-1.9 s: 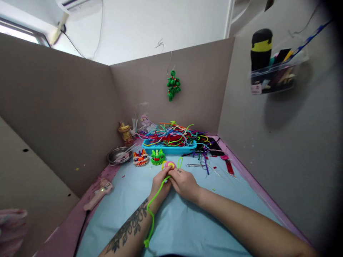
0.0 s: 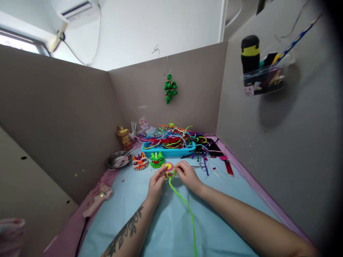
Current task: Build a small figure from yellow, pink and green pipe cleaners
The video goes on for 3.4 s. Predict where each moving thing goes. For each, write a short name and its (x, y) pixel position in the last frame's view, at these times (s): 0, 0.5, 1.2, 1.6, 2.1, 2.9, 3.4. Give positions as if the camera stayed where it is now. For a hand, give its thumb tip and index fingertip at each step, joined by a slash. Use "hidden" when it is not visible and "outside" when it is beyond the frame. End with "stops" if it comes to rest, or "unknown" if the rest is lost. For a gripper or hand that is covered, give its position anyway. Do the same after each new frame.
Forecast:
long green pipe cleaner: (187, 204) (186, 205) (191, 207) (187, 208) (188, 212) (191, 194) (194, 201)
right hand: (177, 168)/(175, 171) (174, 170)/(174, 173) (171, 172)/(172, 175) (171, 172)/(173, 172) (167, 188)/(166, 178) (182, 160)/(184, 158) (172, 175)/(167, 171)

